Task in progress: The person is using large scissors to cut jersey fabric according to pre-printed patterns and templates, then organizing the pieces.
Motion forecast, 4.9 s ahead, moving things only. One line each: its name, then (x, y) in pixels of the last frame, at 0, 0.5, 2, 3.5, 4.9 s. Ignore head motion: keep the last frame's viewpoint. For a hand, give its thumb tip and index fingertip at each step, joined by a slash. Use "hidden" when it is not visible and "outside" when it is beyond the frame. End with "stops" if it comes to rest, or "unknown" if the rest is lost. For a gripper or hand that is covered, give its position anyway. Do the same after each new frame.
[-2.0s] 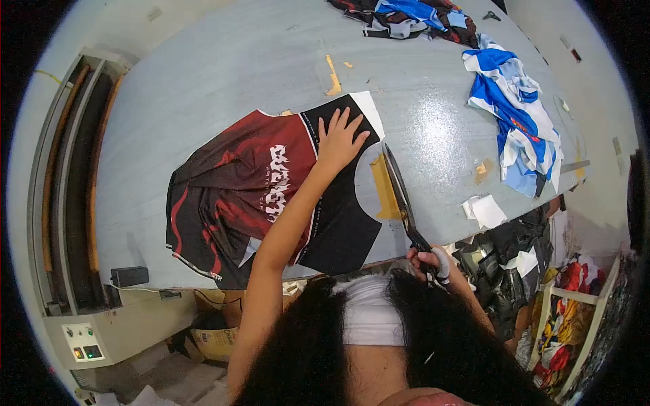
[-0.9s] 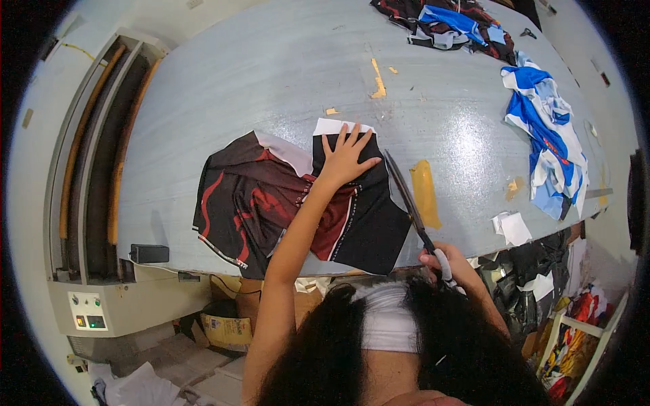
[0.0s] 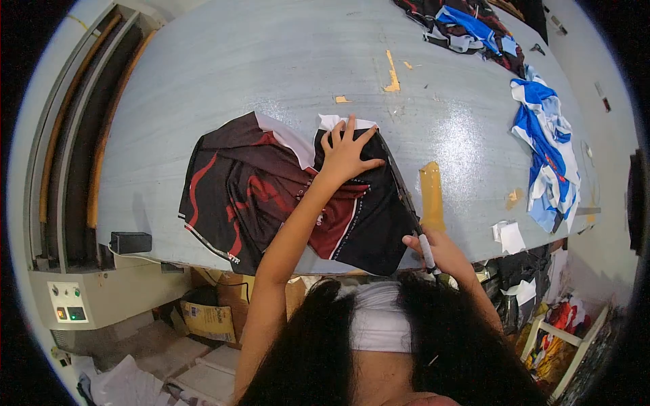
large black tailor's scissors: (414, 218) (409, 210) (408, 206) (412, 206) (411, 198)
left hand: (381, 165)/(375, 129) (382, 164)/(372, 127) (379, 155)/(369, 123) (373, 163)/(362, 123) (380, 166)/(361, 121)
right hand: (406, 238)/(417, 243) (402, 238)/(416, 238) (403, 229)/(424, 235) (408, 232)/(424, 231) (413, 236)/(426, 226)

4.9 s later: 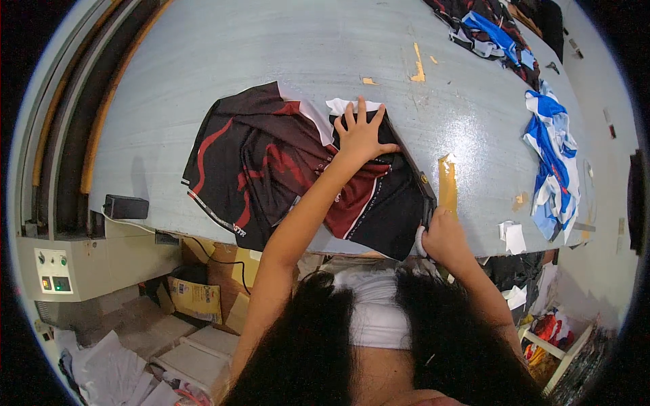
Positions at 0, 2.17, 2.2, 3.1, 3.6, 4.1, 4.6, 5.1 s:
large black tailor's scissors: (426, 187) (422, 177) (422, 177) (419, 172) (422, 182) (500, 251) (514, 241) (506, 221)
black and red jersey panel: (303, 173) (304, 173) (304, 173) (301, 177) (297, 177) (323, 175) (334, 174) (329, 175)
white fabric offcut strip: (350, 106) (350, 106) (350, 106) (350, 106) (350, 106) (344, 105) (389, 107) (387, 107)
left hand: (397, 152)/(382, 107) (388, 141)/(380, 108) (389, 141)/(380, 108) (391, 143)/(377, 108) (387, 137)/(372, 106) (403, 120)/(389, 96) (486, 203)/(489, 181) (386, 122)/(363, 103)
right hand: (425, 225)/(438, 217) (417, 201)/(434, 216) (416, 200)/(433, 213) (413, 195)/(432, 205) (419, 202)/(424, 223) (490, 252)/(477, 255) (504, 246)/(490, 251) (496, 241)/(489, 245)

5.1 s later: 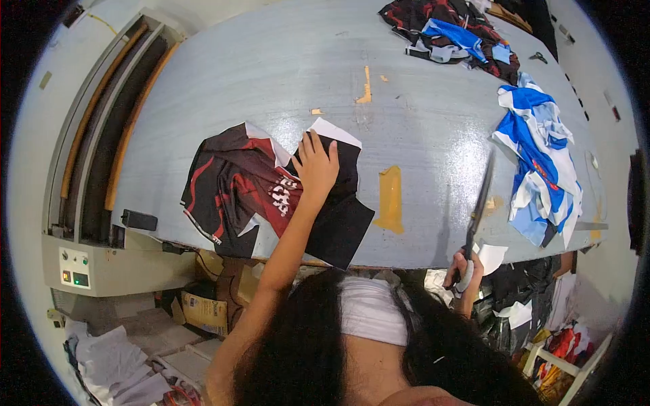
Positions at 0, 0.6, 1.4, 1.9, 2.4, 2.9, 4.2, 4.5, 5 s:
large black tailor's scissors: (473, 229) (412, 233) (395, 207) (391, 204) (394, 207) (388, 195) (381, 174) (376, 166) (396, 176)
black and red jersey panel: (276, 195) (284, 180) (279, 184) (278, 186) (278, 186) (279, 187) hidden hidden (277, 185)
white fabric offcut strip: (336, 132) (377, 130) (379, 128) (379, 128) (379, 128) (379, 128) (379, 128) (379, 128) (409, 133)
left hand: (335, 146)/(315, 132) (368, 164)/(361, 131) (373, 167)/(364, 133) stops
right hand: (461, 252)/(456, 257) (416, 271)/(417, 273) (400, 234)/(409, 250) (394, 234)/(404, 247) (397, 238)/(411, 249) (390, 222)/(405, 236) (383, 195)/(402, 216) (380, 184)/(401, 209) (396, 194)/(400, 219)

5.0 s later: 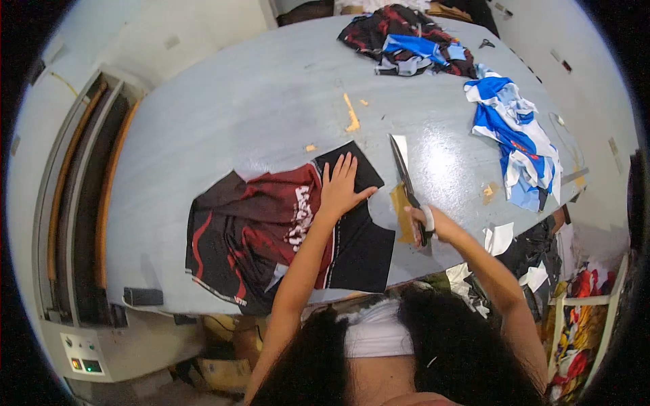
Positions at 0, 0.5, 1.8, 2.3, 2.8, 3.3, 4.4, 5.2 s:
large black tailor's scissors: (409, 191) (480, 236) (497, 204) stops
black and red jersey panel: (286, 228) (282, 218) (405, 214) (419, 242) (398, 13) (391, 35) stops
blue and white jersey fabric bundle: (522, 154) (522, 154) (522, 154) (522, 154) (522, 154) (522, 154) (425, 115) (401, 117)
blue jersey piece with orange letters: hidden hidden hidden hidden hidden hidden (500, 137) (420, 127)
left hand: (374, 189)/(353, 156) (367, 193)/(355, 161) (473, 256)/(475, 254) (425, 241)/(434, 232) (428, 58)/(422, 32) (438, 147)/(437, 132) (433, 142)/(422, 107) (421, 158)/(423, 119)
right hand: (407, 208)/(415, 230) (452, 249)/(441, 256) (441, 237)/(423, 210) (473, 253)/(462, 229) (490, 213)/(499, 198) (538, 158)/(554, 155) (417, 129)/(410, 116) (407, 126)/(401, 121)

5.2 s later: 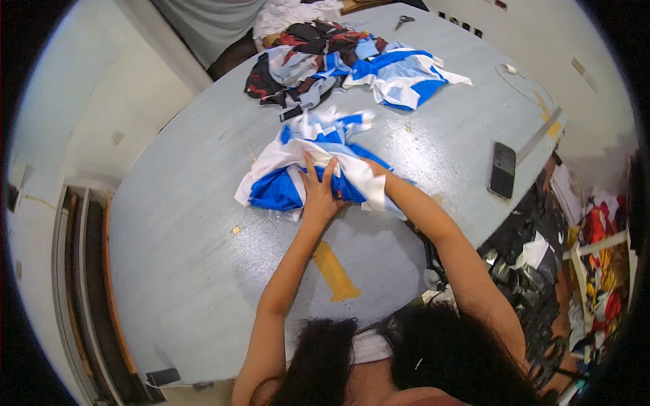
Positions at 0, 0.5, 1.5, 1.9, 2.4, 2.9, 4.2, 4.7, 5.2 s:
blue and white jersey fabric bundle: (295, 178) (204, 204) (162, 201) stops
blue jersey piece with orange letters: (350, 152) (331, 152) (278, 200) (273, 200) (247, 210) (255, 197) (184, 252) (185, 254) (180, 256)
blue jersey piece with red crest: hidden (410, 72) (402, 73) (399, 78) (269, 229) stops
white and blue striped jersey piece: hidden hidden hidden hidden (366, 83) (331, 108) (224, 177) stops
pile of black and red jersey pieces: (310, 63) (310, 63) (310, 63) (310, 63) (310, 63) (310, 63) (315, 63) (331, 61) (334, 63)
left hand: (348, 196)/(331, 158) (202, 226)/(188, 219) (258, 255)/(221, 222) (249, 241)/(235, 218) (229, 229)/(219, 221) (261, 233)/(238, 209) (201, 212)/(193, 209) (196, 212)/(191, 207) (196, 214)/(190, 210)
right hand: (329, 163)/(323, 159) (411, 101)/(416, 89) (409, 90)/(415, 70) (385, 97)/(381, 91) (313, 159)/(301, 137) (300, 189)/(297, 172) (313, 94)/(308, 72) (374, 72)/(380, 73) (325, 97)/(330, 73)

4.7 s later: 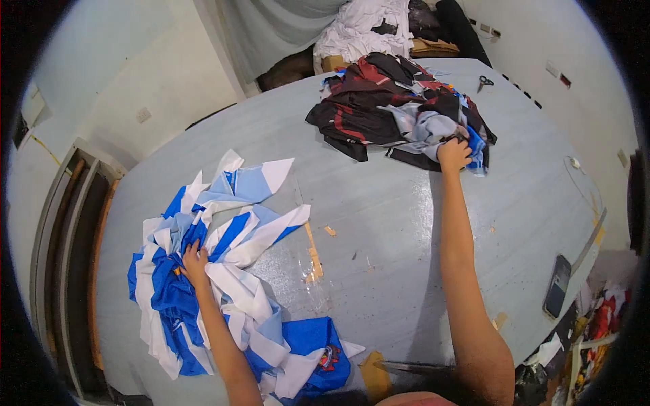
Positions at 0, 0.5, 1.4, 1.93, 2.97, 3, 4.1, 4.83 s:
pile of black and red jersey pieces: (401, 112) (409, 118) (415, 114) (410, 115) (426, 115) (423, 116) (449, 121) (435, 124)
right hand: (448, 141)/(454, 142) (389, 156)/(402, 128) (408, 146)/(427, 120) (356, 161)/(362, 136) (443, 143)/(463, 130) (430, 148)/(452, 132) (516, 161)/(528, 161) (470, 152)/(479, 144)

